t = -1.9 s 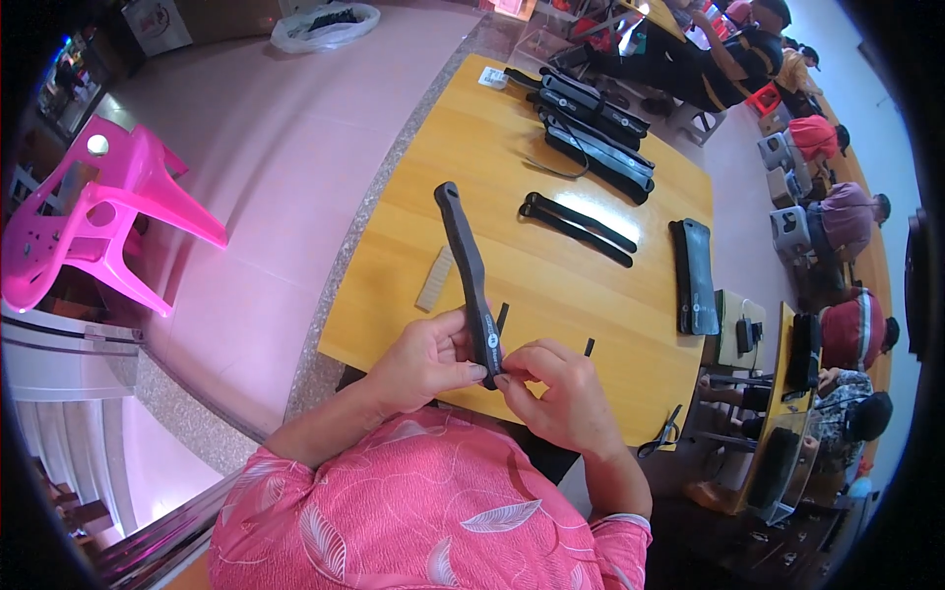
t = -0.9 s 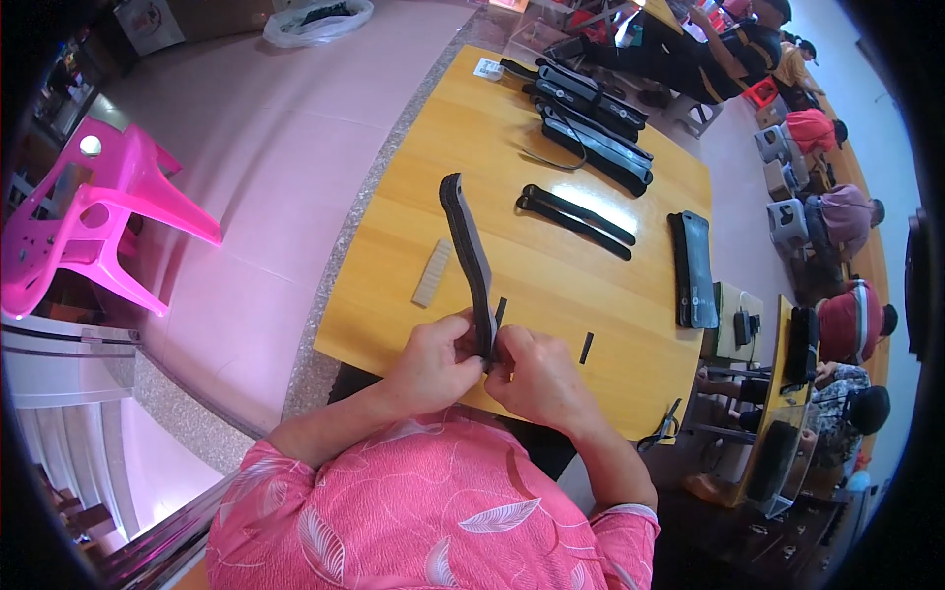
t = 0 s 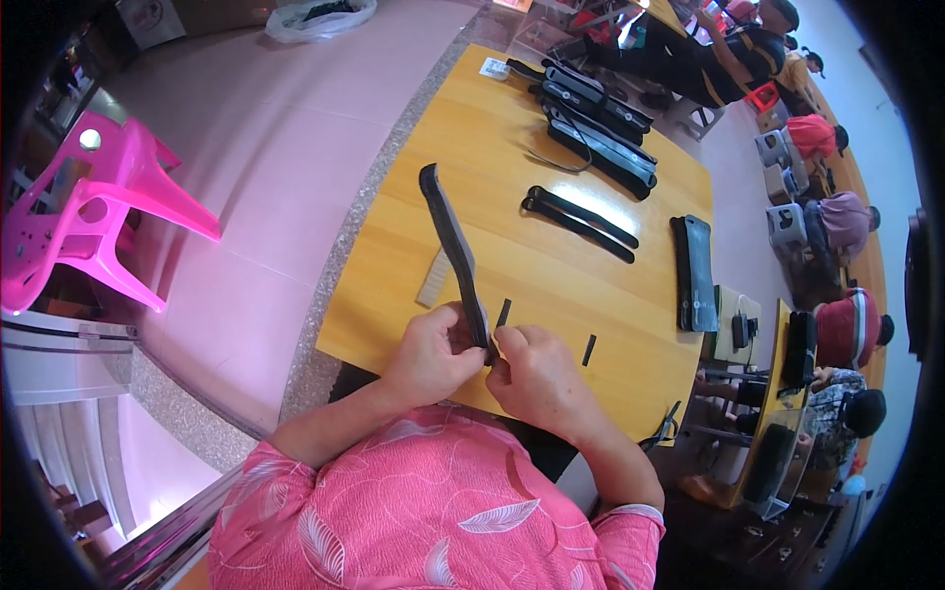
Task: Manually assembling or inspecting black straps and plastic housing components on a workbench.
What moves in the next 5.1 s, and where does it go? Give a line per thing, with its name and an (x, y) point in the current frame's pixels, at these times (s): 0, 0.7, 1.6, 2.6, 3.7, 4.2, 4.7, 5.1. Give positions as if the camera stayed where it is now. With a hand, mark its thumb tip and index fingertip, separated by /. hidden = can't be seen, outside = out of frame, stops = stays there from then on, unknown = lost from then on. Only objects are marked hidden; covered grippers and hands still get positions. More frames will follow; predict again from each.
black hook-and-loop strap stack: (462, 265) (466, 265) (467, 283) (476, 289) (340, 250) (415, 255) (450, 266) (465, 277)
black hook-and-loop strap: hidden hidden hidden hidden (619, 148) (566, 250) (575, 248) (575, 248)
left hand: (485, 351)/(491, 324) (486, 354)/(492, 327) (474, 394)/(490, 383) (461, 383)/(483, 367) (366, 346)/(386, 320) (424, 327)/(435, 281) (457, 323)/(466, 293) (473, 348)/(478, 313)
right hand: (503, 362)/(508, 352) (504, 374)/(506, 368) (494, 402)/(501, 392) (507, 348)/(503, 332) (694, 181)/(679, 173) (628, 274)/(626, 272) (639, 282)/(636, 282) (489, 377)/(487, 362)

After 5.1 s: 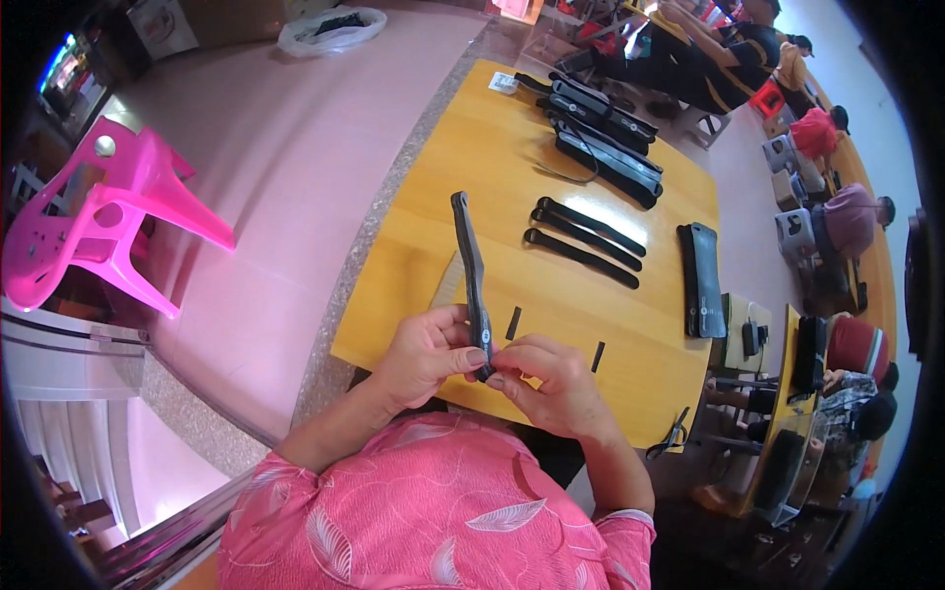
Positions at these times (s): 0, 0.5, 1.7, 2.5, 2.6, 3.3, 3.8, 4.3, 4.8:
left hand: (483, 352)/(488, 319) (483, 357)/(490, 326) (484, 369)/(490, 343) (493, 382)/(502, 330) (492, 383)/(503, 330) (485, 403)/(500, 347) (483, 390)/(498, 350) (486, 398)/(494, 373) (476, 388)/(493, 368)
right hand: (499, 380)/(497, 364) (504, 384)/(498, 370) (499, 385)/(504, 384) (505, 385)/(508, 380) (506, 385)/(509, 380) (505, 395)/(506, 389) (503, 396)/(506, 389) (495, 396)/(503, 389) (483, 393)/(491, 388)

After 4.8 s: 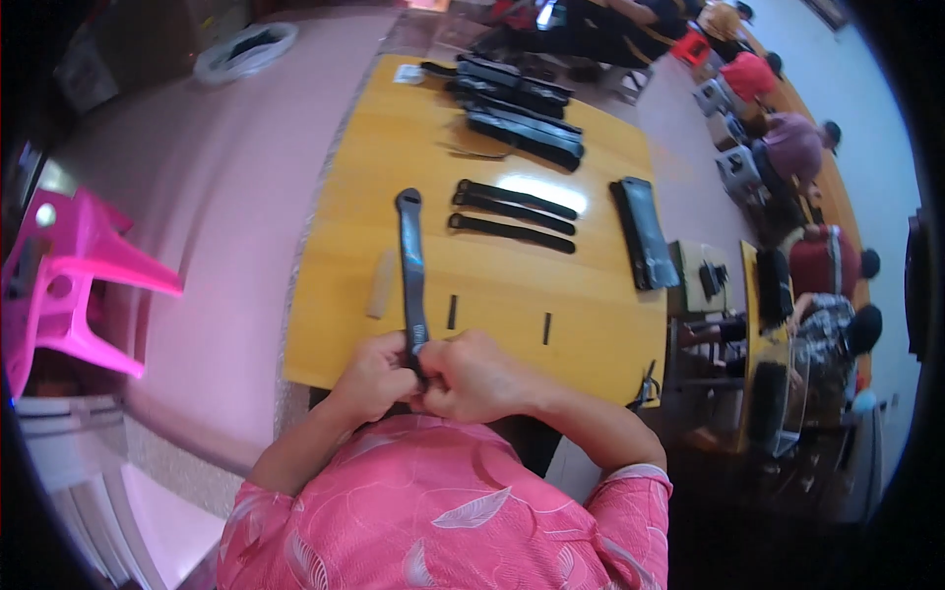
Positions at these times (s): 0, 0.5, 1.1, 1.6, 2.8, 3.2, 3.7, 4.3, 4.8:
black hook-and-loop strap stack: (413, 283) (426, 307) (425, 297) (386, 355) (360, 278) (420, 285) (425, 294) stops
black hook-and-loop strap: hidden hidden hidden (706, 132) (599, 216) stops
left hand: (426, 385)/(439, 362) (424, 412)/(439, 395) (412, 339)/(442, 349) (310, 413)/(334, 415) (359, 344)/(377, 287) (426, 341)/(433, 296) (441, 356)/(439, 305) (449, 360)/(444, 304) (452, 354)/(445, 302)
right hand: (433, 389)/(440, 382) (441, 411)/(451, 405) (440, 390)/(451, 381) (758, 145)/(766, 158) (614, 262)/(608, 270) (525, 336)/(523, 325) (458, 383)/(455, 367) (466, 378)/(459, 369) (467, 380)/(460, 367)

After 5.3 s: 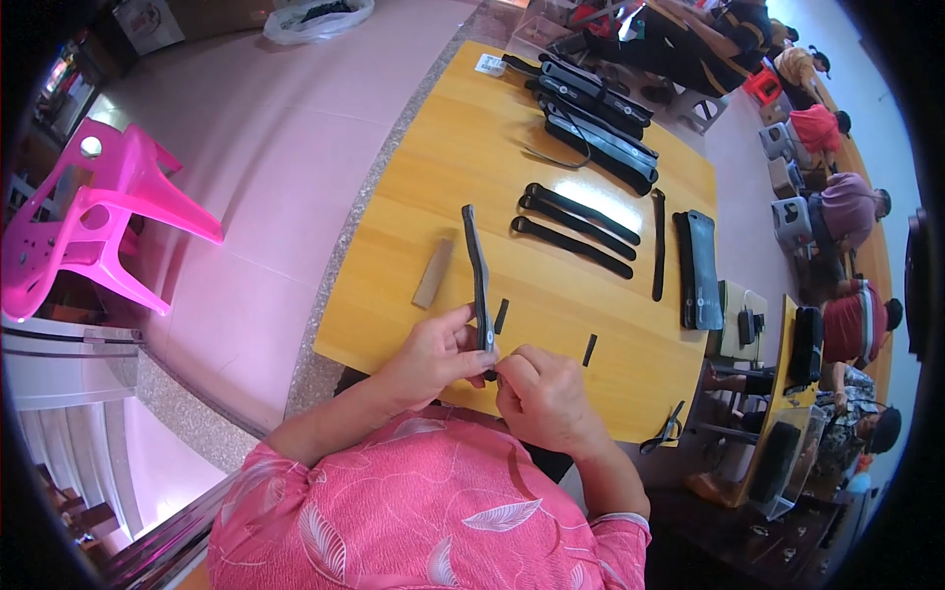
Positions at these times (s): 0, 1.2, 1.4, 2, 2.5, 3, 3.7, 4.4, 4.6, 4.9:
black hook-and-loop strap stack: (481, 291) (502, 295) (509, 289) (494, 282) (492, 302) (513, 305) (483, 301) (448, 280) (433, 287) (417, 268)
left hand: (494, 357)/(500, 318) (495, 368)/(508, 347) (491, 378)/(509, 340) (464, 386)/(494, 347) (451, 358)/(457, 340) (449, 382)/(450, 371) (449, 380)/(443, 361) (419, 337)/(426, 296) (413, 359)/(421, 297) (423, 377)/(414, 284)
right hand: (508, 382)/(509, 376) (493, 390)/(507, 386) (495, 387)/(510, 386) (472, 384)/(482, 380) (492, 364)/(488, 368) (462, 389)/(472, 387) (484, 378)/(483, 383) (433, 374)/(449, 373) (437, 374)/(453, 373) (433, 349)/(432, 356)

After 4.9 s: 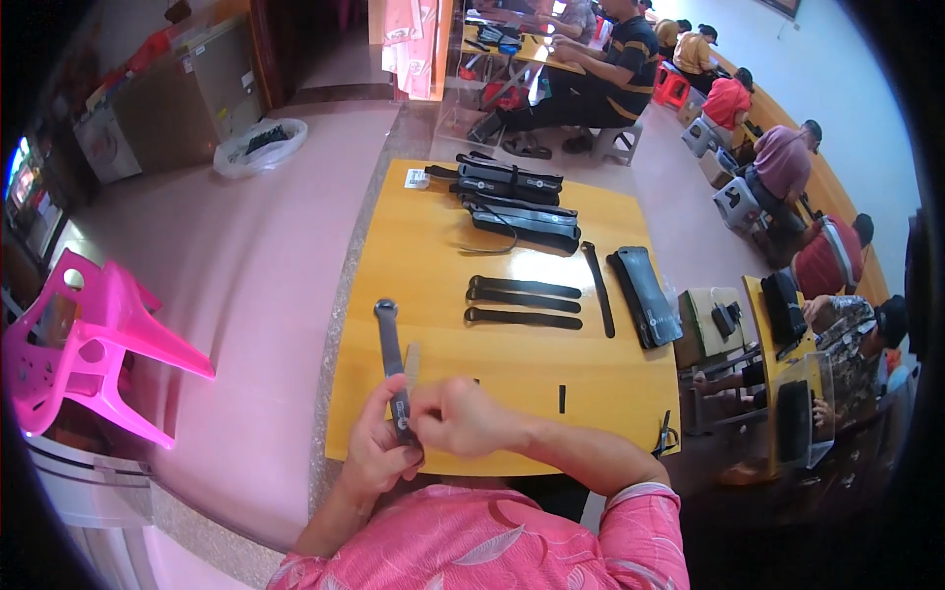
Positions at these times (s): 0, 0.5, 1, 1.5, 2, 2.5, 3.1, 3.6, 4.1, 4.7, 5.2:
black hook-and-loop strap stack: (393, 369) (342, 366) (380, 298) stops
black hook-and-loop strap: (601, 289) (601, 289) (601, 289) (601, 289) (601, 289) (601, 289) (601, 289) (601, 289) (598, 282) (557, 333) (523, 414)
black hook-and-loop strap: hidden (733, 193) (532, 383) (550, 405) (528, 384) (527, 376) stops
left hand: (420, 452)/(395, 383) (346, 441)/(341, 399) (365, 346)/(355, 324) (486, 437)/(496, 431) (470, 383)/(471, 374) (468, 373)/(464, 368) (464, 375)/(461, 368) (469, 374)/(462, 366) (466, 367)/(456, 363) (480, 377)/(478, 358) (462, 403)/(465, 402)
right hand: (420, 427)/(422, 433) (776, 208)/(763, 208) (608, 407)/(603, 395) (610, 402)/(604, 395) (594, 386)/(591, 380) (589, 374)/(587, 371) (581, 376)/(586, 377) (588, 378)/(591, 377) (602, 313)/(613, 314) (602, 372)/(599, 369) (584, 422)/(584, 419)

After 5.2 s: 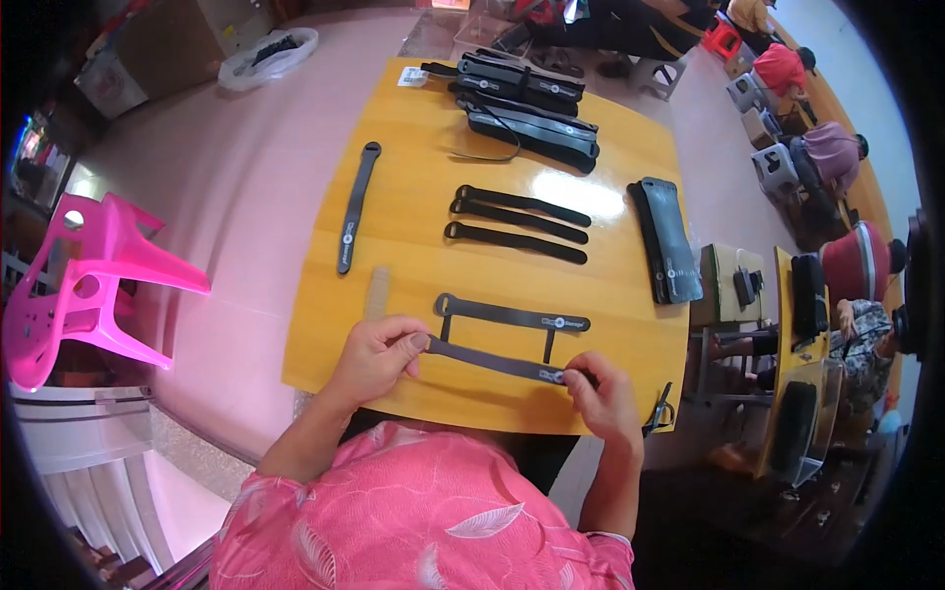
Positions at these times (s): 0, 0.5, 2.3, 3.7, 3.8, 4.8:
black hook-and-loop strap: (495, 363) (507, 325) stops
left hand: (425, 340)/(430, 338) (432, 315)/(436, 310) (429, 313)/(425, 312) (428, 324)/(424, 301) (438, 333)/(437, 307) (450, 349)/(446, 312)
right hand: (569, 382)/(569, 378) (584, 335)/(584, 328) (578, 334)/(580, 327) (589, 337)/(596, 326) (589, 340)/(596, 327) (574, 327)/(580, 300)

